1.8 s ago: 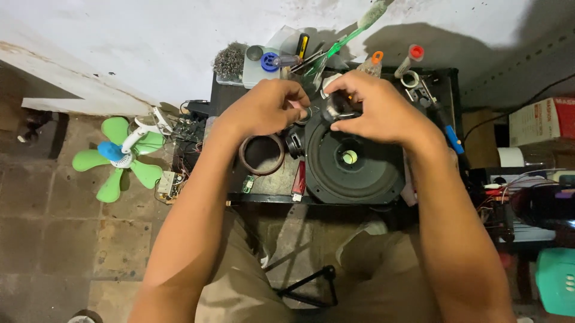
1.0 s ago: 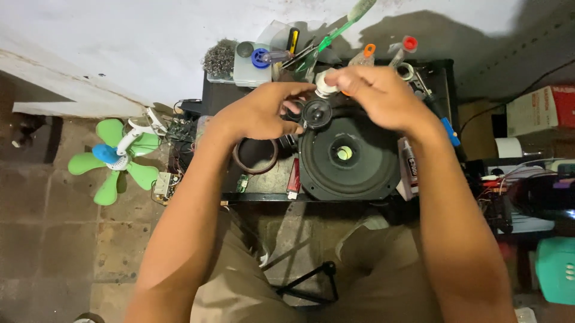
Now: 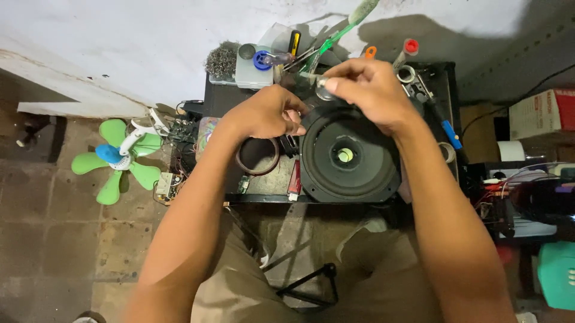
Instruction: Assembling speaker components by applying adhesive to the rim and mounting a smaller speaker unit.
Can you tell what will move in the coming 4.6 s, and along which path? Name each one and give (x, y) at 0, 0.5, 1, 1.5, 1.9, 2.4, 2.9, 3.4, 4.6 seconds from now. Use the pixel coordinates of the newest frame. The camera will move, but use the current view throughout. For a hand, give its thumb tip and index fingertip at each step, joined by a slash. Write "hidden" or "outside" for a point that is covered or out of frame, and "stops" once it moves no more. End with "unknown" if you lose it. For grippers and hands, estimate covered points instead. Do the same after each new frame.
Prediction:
small round speaker with silver magnet: (327, 90) (326, 100) (317, 109) stops
small round black speaker: (290, 144) (290, 144) (290, 144) (290, 144) (290, 144) (290, 144) (290, 140) (285, 131) (291, 148)
left hand: (298, 133)/(302, 119) (318, 128)/(317, 87) (309, 125)/(318, 100) (305, 128)/(315, 102) (303, 125)/(311, 103) (283, 122)/(290, 110) (291, 154)/(280, 132) (283, 145)/(282, 121) (283, 168)/(295, 133)
right hand: (327, 87)/(326, 76) (322, 97)/(336, 99) (325, 102)/(332, 115) (337, 88)/(339, 100) (312, 124)/(316, 95) (334, 87)/(332, 87) (363, 82)/(360, 81) (364, 85)/(362, 84) (321, 126)/(322, 97)

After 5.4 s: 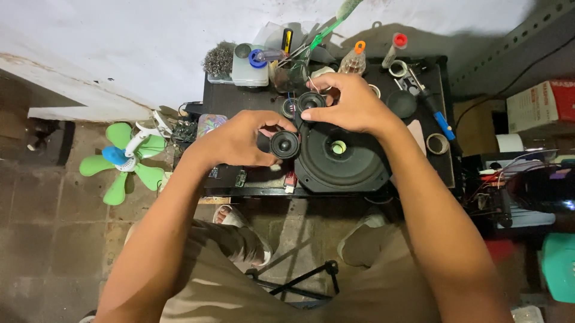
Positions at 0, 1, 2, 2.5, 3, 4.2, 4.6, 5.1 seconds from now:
small round speaker with silver magnet: (311, 105) (311, 107) (317, 98) (316, 105) (312, 106) (312, 62) (356, 96) (323, 106)
right hand: (308, 116)/(310, 87) (316, 88)/(317, 92) (319, 88)/(316, 89) (313, 100)/(316, 85) (299, 103)/(335, 105) (320, 53)/(322, 42) (356, 83)/(361, 79) (316, 98)/(333, 96)

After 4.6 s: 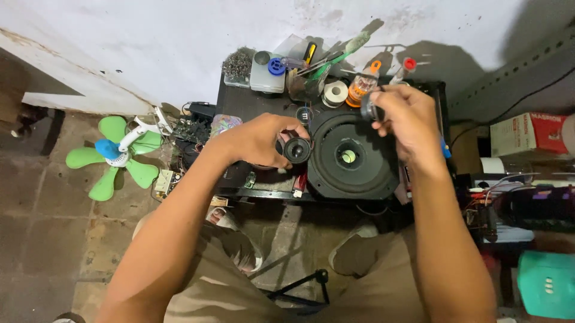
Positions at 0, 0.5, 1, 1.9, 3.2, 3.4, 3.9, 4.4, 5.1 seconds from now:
small round speaker with silver magnet: (372, 107) (336, 114) stops
small round black speaker: (296, 150) (296, 150) (297, 150) (297, 151) (296, 150) (297, 149) (293, 123) (307, 130) (312, 131)
left hand: (287, 172)/(302, 141) (287, 171)/(301, 142) (286, 171)/(300, 142) (287, 169)/(302, 142) (288, 169)/(302, 141) (288, 168)/(307, 141) (286, 145)/(297, 108) (308, 149)/(303, 118) (311, 149)/(308, 116)
right hand: (373, 95)/(376, 92) (331, 106)/(346, 105) (326, 113)/(346, 114) (323, 131)/(336, 107) (328, 117)/(338, 102) stops

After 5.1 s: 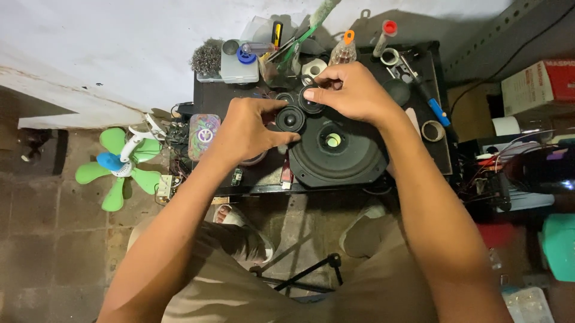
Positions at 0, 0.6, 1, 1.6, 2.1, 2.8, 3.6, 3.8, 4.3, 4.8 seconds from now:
small round speaker with silver magnet: (312, 99) (312, 95) (319, 86) (337, 79) (355, 70) (403, 63) (405, 57) (394, 62) (380, 66) (388, 65)
small round black speaker: (289, 119) (292, 117) (291, 119) (289, 119) (289, 119) (254, 76) (222, 94) (230, 99) stops
left hand: (290, 138)/(284, 104) (290, 140)/(289, 101) (289, 140)/(286, 101) (291, 139)/(286, 105) (291, 140)/(286, 104) (266, 92)/(251, 65) (233, 108)/(219, 87) (241, 113)/(226, 96) (239, 97)/(227, 77) (323, 144)/(311, 100)
right hand: (308, 97)/(316, 87) (311, 107)/(315, 85) (321, 106)/(318, 76) (340, 100)/(339, 63) (358, 93)/(361, 48) (395, 87)/(397, 43) (411, 75)/(411, 39) (398, 80)/(392, 45) (373, 78)/(381, 47) (385, 77)/(392, 51)

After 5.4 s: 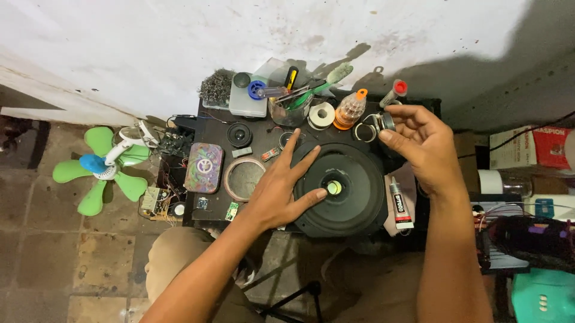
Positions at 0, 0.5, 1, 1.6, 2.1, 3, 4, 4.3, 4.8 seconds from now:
small round speaker with silver magnet: (385, 124) (358, 136) (359, 136) (351, 135) (315, 142) (300, 155) (294, 161) stops
left hand: (326, 193)/(321, 147) (321, 183)/(318, 147) (301, 178)/(310, 159) (296, 172)/(309, 160) (296, 172)/(305, 164) (292, 177)/(286, 169) (278, 174)/(278, 146) (294, 179)/(294, 141) (289, 180)/(297, 146)
right hand: (381, 133)/(389, 109) (351, 154)/(355, 123) (350, 153)/(356, 123) (342, 151)/(347, 119) (313, 158)/(310, 128) (303, 166)/(290, 144) (296, 175)/(289, 151) (301, 176)/(290, 153) (350, 134)/(345, 117)

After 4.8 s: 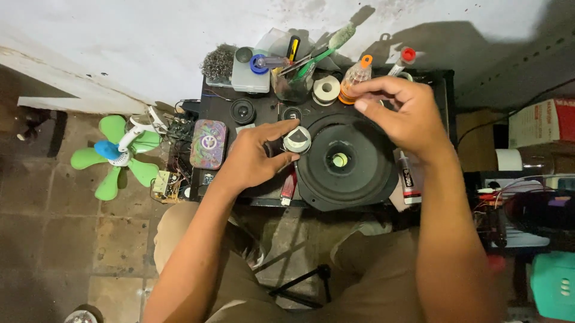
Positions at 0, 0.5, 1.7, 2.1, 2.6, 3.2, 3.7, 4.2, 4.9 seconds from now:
small round speaker with silver magnet: (296, 140) (297, 143) (297, 142) (297, 143) (298, 143) (296, 140) (265, 103) (229, 86) (200, 108)
left hand: (292, 158)/(299, 123) (292, 159)/(299, 123) (290, 149)/(295, 123) (293, 152)/(297, 127) (294, 152)/(298, 127) (299, 159)/(298, 124) (278, 116)/(260, 86) (248, 87)/(226, 71) (213, 119)/(189, 95)
right hand: (354, 107)/(348, 90) (368, 101)/(364, 89) (369, 111)/(367, 100) (369, 111)/(366, 100) (332, 139)/(317, 122) (334, 134)/(314, 133) (335, 132)/(316, 129) (332, 131)/(315, 128) (328, 129)/(310, 124)

